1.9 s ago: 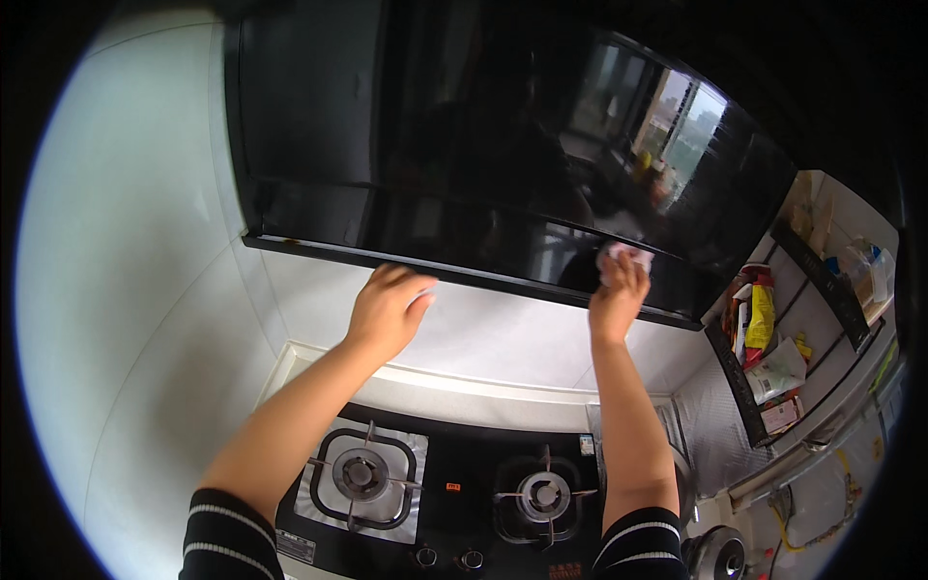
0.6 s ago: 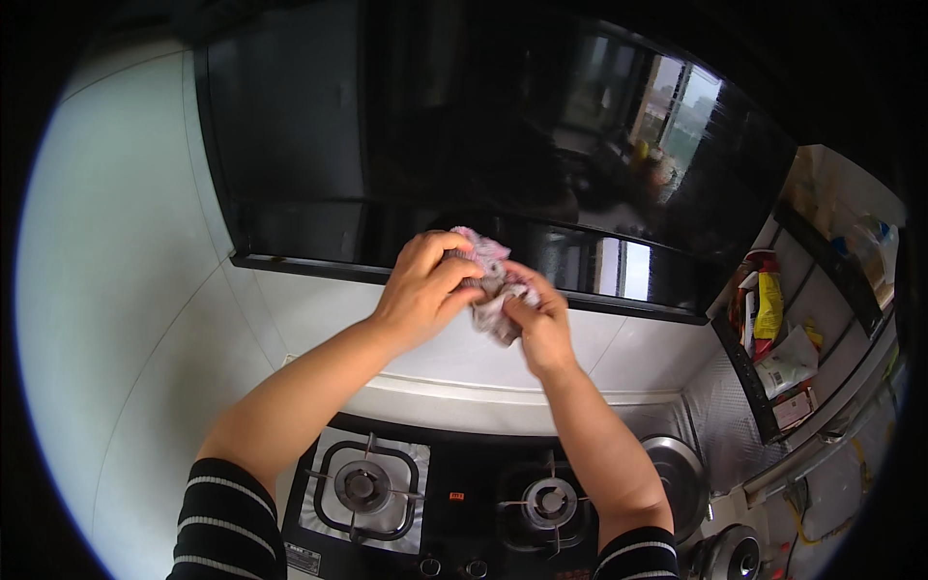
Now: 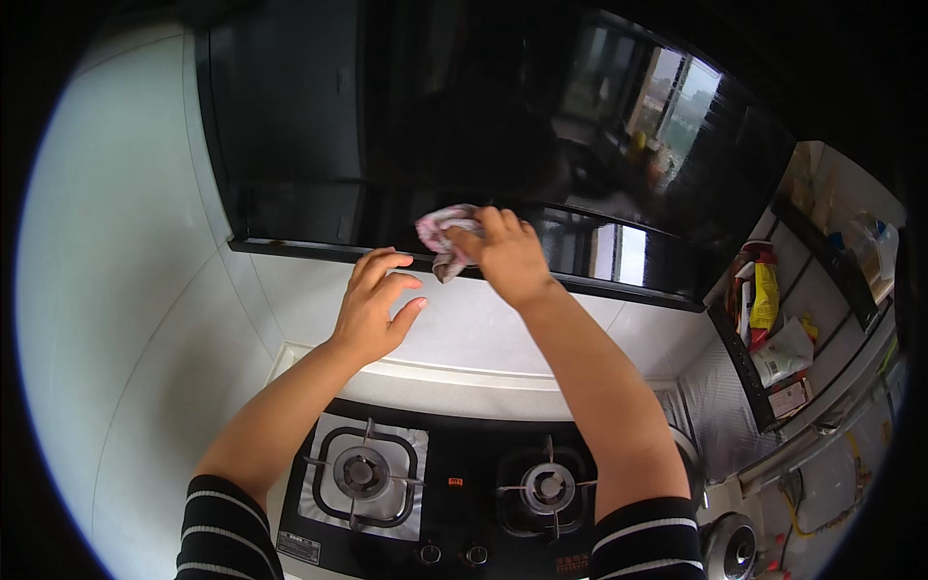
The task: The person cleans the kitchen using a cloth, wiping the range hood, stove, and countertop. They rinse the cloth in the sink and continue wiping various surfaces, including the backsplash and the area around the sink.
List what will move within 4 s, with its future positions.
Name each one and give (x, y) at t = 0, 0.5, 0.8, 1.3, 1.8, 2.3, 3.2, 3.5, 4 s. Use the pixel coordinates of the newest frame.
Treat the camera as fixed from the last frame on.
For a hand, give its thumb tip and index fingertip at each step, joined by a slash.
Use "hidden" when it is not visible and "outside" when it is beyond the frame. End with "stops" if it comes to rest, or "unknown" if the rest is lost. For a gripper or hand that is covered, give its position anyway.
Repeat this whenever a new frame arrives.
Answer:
pink and white cleaning cloth: (447, 238) (633, 263) (694, 277) (484, 227) (460, 358) (670, 260) (601, 264) (674, 256) (323, 199)
left hand: (417, 301)/(413, 287) (394, 308)/(389, 293) (405, 318)/(400, 302) (386, 324)/(379, 305) (429, 314)/(450, 316) (430, 332)/(437, 319) (348, 359)/(358, 354) (315, 379)/(329, 371) (258, 350)/(274, 344)
right hand: (479, 251)/(454, 233) (637, 264)/(634, 245) (695, 270)/(695, 263) (479, 241)/(497, 217) (476, 339)/(474, 313) (674, 268)/(693, 253) (621, 285)/(603, 267) (660, 263)/(667, 246) (322, 217)/(315, 197)

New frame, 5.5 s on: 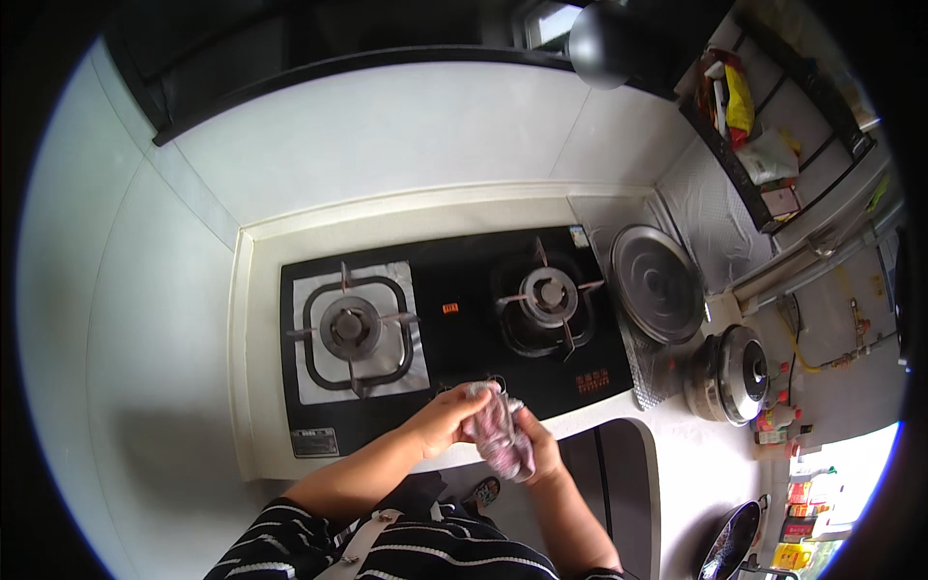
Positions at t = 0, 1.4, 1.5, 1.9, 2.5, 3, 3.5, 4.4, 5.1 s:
pink and white cleaning cloth: (497, 431) (469, 350) (463, 363) (440, 293) (442, 287) (545, 405) (622, 577) outside outside
black wok with green handle: (729, 544) (729, 544) (729, 544) (729, 544) (729, 544) (729, 544) (729, 544) (729, 544) (730, 563)
left hand: (480, 388)/(494, 387) (386, 453)/(380, 437) (388, 449)/(382, 434) (405, 438)/(402, 422) (462, 384)/(452, 359) (505, 401)/(508, 385) (618, 561)/(621, 559) outside outside
right hand: (527, 402)/(494, 398) (481, 369)/(468, 362) (477, 370)/(465, 366) (447, 296)/(441, 289) (450, 292)/(453, 286) (571, 403)/(553, 382) outside/(626, 562) outside outside

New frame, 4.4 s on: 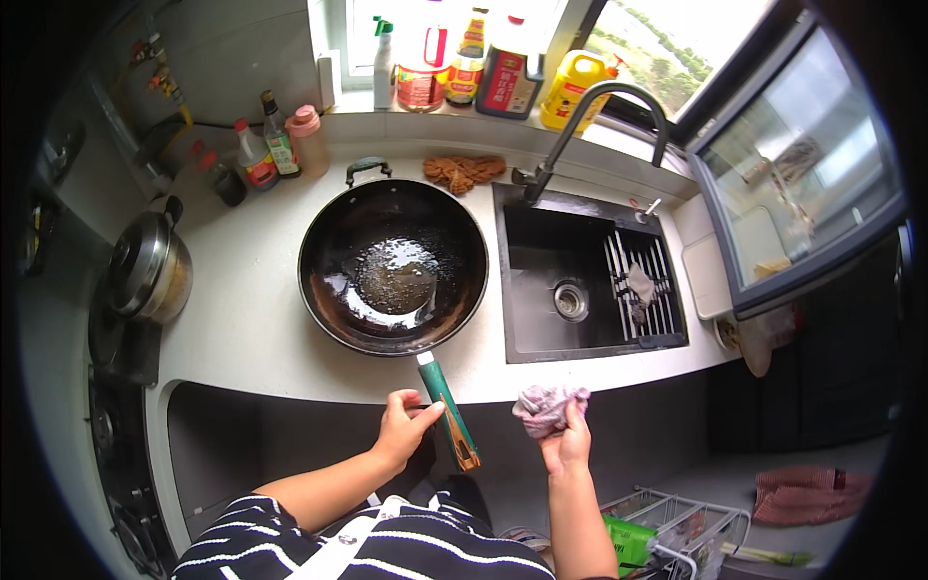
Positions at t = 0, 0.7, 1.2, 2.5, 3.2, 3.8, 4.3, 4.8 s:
pink and white cleaning cloth: (548, 409) (482, 365) (482, 365) (482, 365) (482, 365) (473, 348) (328, 360) (341, 382)
black wok with green handle: (393, 267) (371, 285) (162, 442) hidden (114, 548) stops
left hand: (444, 407)/(423, 397) (447, 414)/(444, 406) (282, 543)/(280, 542) outside unknown
right hand: (576, 399)/(566, 386) (420, 406)/(418, 418) (249, 568)/(268, 543) outside (148, 556)/(166, 545) (457, 379)/(479, 351) (336, 384)/(326, 368) (349, 404)/(339, 378)

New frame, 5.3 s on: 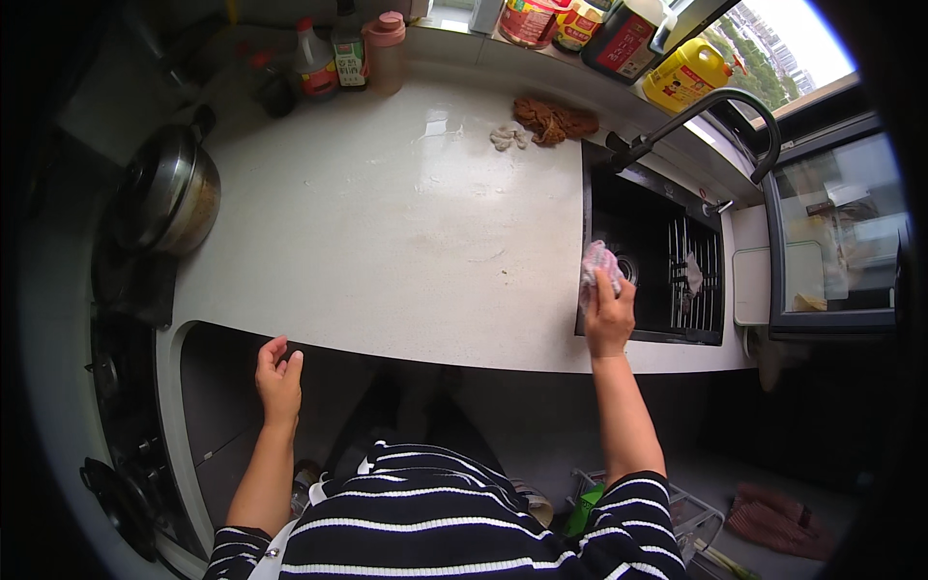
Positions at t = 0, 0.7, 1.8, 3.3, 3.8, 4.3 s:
pink and white cleaning cloth: (600, 271) (617, 261) (597, 252) (590, 244) (238, 135) (418, 76)
left hand: (297, 354)/(285, 338) (312, 360)/(298, 343) (324, 309)/(315, 274) (298, 286)/(273, 242) stops
right hand: (588, 294)/(594, 274) (609, 271)/(613, 255) (596, 262)/(606, 249) (594, 258)/(605, 246) (262, 192)/(257, 176) (426, 118)/(443, 103)

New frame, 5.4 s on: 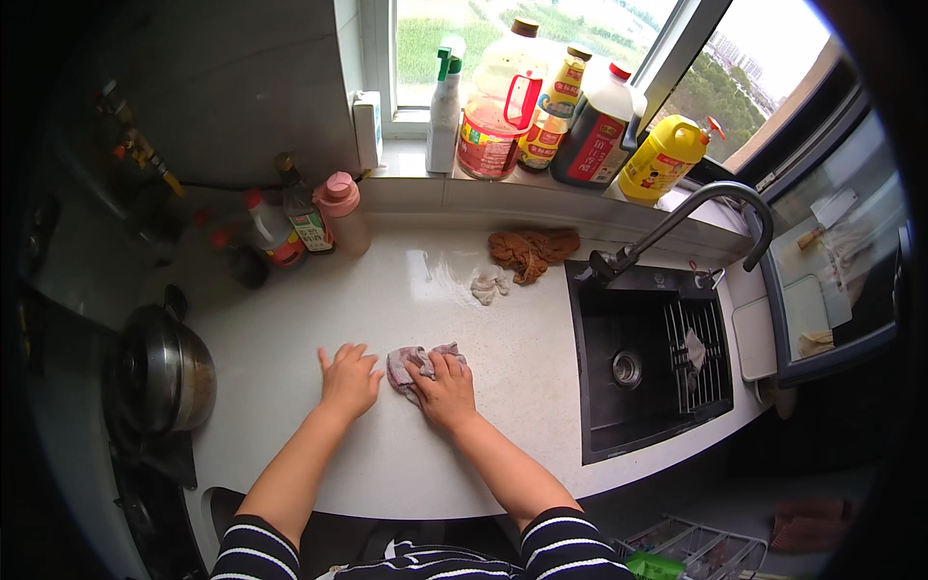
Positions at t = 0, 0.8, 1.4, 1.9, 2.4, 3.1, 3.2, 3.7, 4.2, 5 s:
pink and white cleaning cloth: (419, 367) (392, 307) (547, 302) (555, 291) (592, 451) (641, 393) (633, 375) (633, 348) (634, 348) (616, 360)
small crumpled white rag: (490, 286) (392, 338) (443, 307) (469, 293) stops
dark gray gooseneck faucet: (718, 190) (718, 190) (718, 190) (718, 190) (718, 190) (718, 190) (718, 190) (693, 165) (748, 202) (709, 180)
left hand: (379, 377)/(373, 362) (399, 376)/(389, 358) (447, 330)/(436, 313) (482, 382)/(468, 361) (500, 472)/(492, 446) (593, 385)/(584, 359) (606, 341)/(598, 312) (620, 289)/(600, 259) (759, 279)/(741, 259) (607, 360)/(607, 370)
right hand: (421, 385)/(416, 363) (402, 325)/(389, 308) (547, 317)/(553, 297) (550, 312)/(557, 293) (591, 465)/(589, 450) (640, 403)/(641, 388) (634, 380)/(636, 368) (656, 326)/(630, 333) (652, 322)/(628, 334) (626, 352)/(609, 352)

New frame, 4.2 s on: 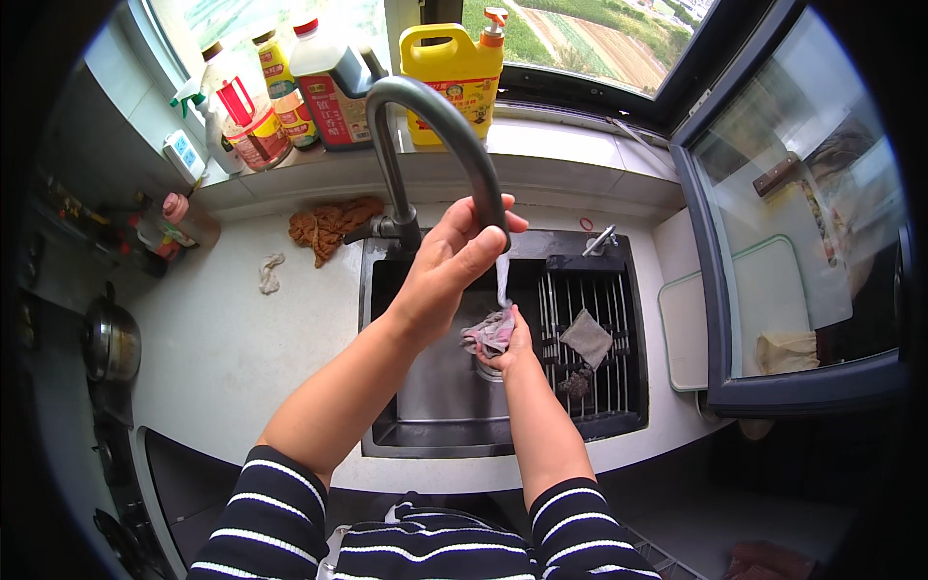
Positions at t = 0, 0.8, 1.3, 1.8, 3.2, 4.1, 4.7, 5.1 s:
pink and white cleaning cloth: (490, 333) (472, 347) (462, 356) (474, 355) (465, 374) (466, 355) (471, 358) (462, 354)
left hand: (493, 230)/(510, 200) (456, 345)/(468, 357) (433, 349)/(436, 350) (459, 328)/(482, 346) (451, 341)/(468, 347) (444, 332)/(452, 350) (467, 354)/(468, 365) (448, 339)/(444, 350)
right hand: (515, 303)/(487, 316) (481, 338)/(460, 336) (476, 356)/(474, 350) (488, 346)/(484, 353) (459, 346)/(464, 347) (462, 360)/(466, 336) (467, 363)/(463, 352) (478, 350)/(482, 355)

